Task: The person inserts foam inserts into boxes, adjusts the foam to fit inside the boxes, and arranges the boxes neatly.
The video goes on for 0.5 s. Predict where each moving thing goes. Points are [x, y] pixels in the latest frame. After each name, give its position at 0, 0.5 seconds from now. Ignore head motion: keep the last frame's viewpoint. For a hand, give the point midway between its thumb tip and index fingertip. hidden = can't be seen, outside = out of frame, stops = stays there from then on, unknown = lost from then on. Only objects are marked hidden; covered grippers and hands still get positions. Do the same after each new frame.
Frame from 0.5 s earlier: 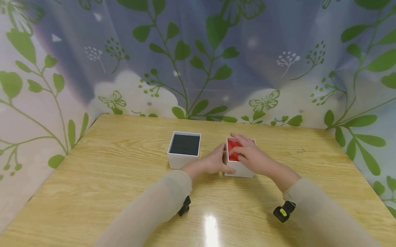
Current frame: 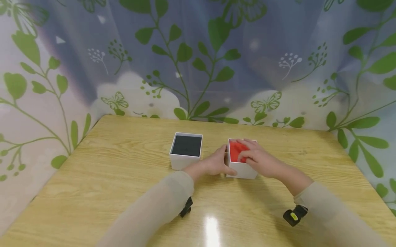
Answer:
right hand: [242, 160] [258, 159]

